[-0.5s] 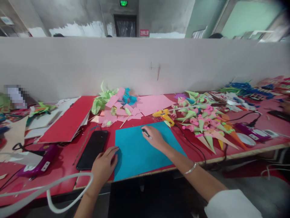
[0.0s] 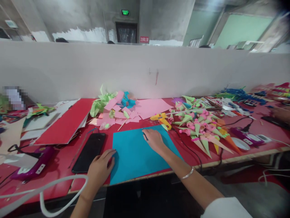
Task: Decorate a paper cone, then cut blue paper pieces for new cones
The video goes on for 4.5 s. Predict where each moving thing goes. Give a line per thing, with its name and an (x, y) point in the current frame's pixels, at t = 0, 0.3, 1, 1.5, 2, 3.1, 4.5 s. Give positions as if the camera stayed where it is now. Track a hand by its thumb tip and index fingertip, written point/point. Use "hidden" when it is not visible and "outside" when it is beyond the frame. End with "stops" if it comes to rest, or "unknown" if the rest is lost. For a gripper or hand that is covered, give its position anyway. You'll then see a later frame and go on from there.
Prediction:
black marker pen: (145, 136) (131, 146) (176, 144) (173, 145) (173, 144) (173, 143) (174, 146)
left hand: (113, 158)/(117, 152) (113, 158)/(116, 152) (112, 156)/(115, 149) (151, 154)/(154, 148) (150, 154)/(154, 150) (150, 155)/(153, 150) (116, 151)/(110, 148)
right hand: (144, 135)/(140, 133) (128, 147)/(125, 144) (166, 136)/(164, 139) (161, 139)/(164, 144) (163, 139)/(168, 145) (163, 140)/(167, 147) (162, 143)/(166, 150)

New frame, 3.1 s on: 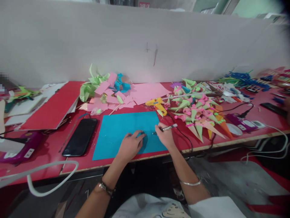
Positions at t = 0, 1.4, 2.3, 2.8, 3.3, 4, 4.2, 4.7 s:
black marker pen: (165, 129) (166, 132) (168, 133) (168, 133) (167, 134) (166, 133) (167, 134) (168, 138)
left hand: (142, 140)/(146, 135) (106, 137)/(102, 134) unknown
right hand: (155, 126)/(160, 133) (154, 129)/(158, 135) (155, 129)/(159, 136) (155, 129)/(158, 136) (154, 129)/(158, 136) (153, 129)/(158, 136) (154, 128)/(155, 133) (156, 129)/(153, 128)

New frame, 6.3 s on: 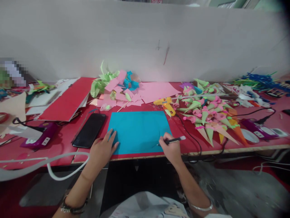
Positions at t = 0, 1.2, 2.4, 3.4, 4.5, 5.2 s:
black marker pen: (172, 140) (159, 146) (163, 147) (168, 121) (169, 121) (137, 106)
left hand: (117, 142)/(115, 132) (116, 142)/(115, 132) (116, 142)/(116, 132) (115, 142)/(115, 133) (115, 143)/(115, 133) (124, 127)/(123, 119)
right hand: (160, 137)/(166, 145) (147, 143)/(154, 150) (152, 142)/(158, 151) (159, 123)/(164, 128) (157, 117)/(158, 120) (128, 109)/(133, 111)

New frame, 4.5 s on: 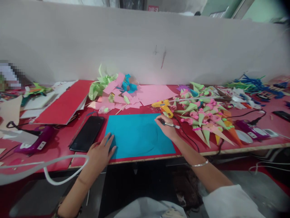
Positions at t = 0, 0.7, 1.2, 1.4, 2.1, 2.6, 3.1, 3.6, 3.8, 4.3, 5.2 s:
black marker pen: (167, 124) (136, 109) (135, 108) (137, 108) (147, 108) (154, 110) (159, 112) (163, 114) (165, 116) (167, 127) (165, 130)
left hand: (114, 146)/(114, 136) (123, 130)/(122, 121) (123, 131)/(122, 122) (123, 131)/(122, 122) (123, 131)/(122, 122) (123, 131)/(122, 122) (123, 131)/(122, 122) (123, 131)/(122, 122) (123, 131)/(122, 122) (123, 132)/(122, 123) (116, 148)/(115, 135)
right hand: (156, 119)/(157, 123) (127, 111)/(132, 114) (128, 112)/(132, 114) (130, 111)/(134, 113) (141, 110)/(143, 113) (147, 111)/(150, 114) (152, 113)/(155, 116) (155, 117)/(159, 119) (157, 120)/(161, 122) (158, 129)/(164, 132) (153, 128)/(152, 129)

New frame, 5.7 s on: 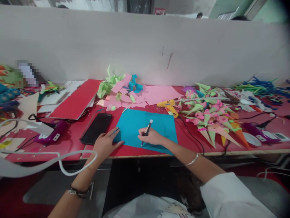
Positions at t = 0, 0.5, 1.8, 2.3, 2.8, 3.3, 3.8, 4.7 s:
black marker pen: (147, 132) (143, 132) (130, 123) (128, 116) (133, 111) (138, 109) (144, 107) (152, 107)
right hand: (138, 138)/(144, 139) (135, 138)/(142, 139) (122, 128)/(127, 129) (121, 119)/(125, 122) (127, 113)/(130, 115) (132, 110)/(135, 112) (139, 108)/(141, 110) (146, 108)/(148, 110)

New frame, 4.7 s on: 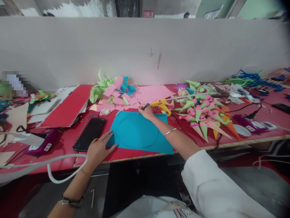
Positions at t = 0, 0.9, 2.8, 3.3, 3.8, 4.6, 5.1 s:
black marker pen: (145, 107) (170, 136) (162, 145) (166, 145) (165, 145) (126, 114) (124, 116)
blue paper sheet: (140, 131) (140, 131) (140, 131) (140, 131) (140, 131) (139, 139) (140, 138)
left hand: (116, 143)/(114, 133) (125, 138)/(133, 127) (83, 148)/(78, 138) unknown
right hand: (139, 109)/(141, 111) (169, 126)/(156, 131) (157, 136)/(152, 144) (161, 136)/(156, 144) (159, 137)/(154, 142) (133, 110)/(129, 107) (129, 111)/(125, 111)

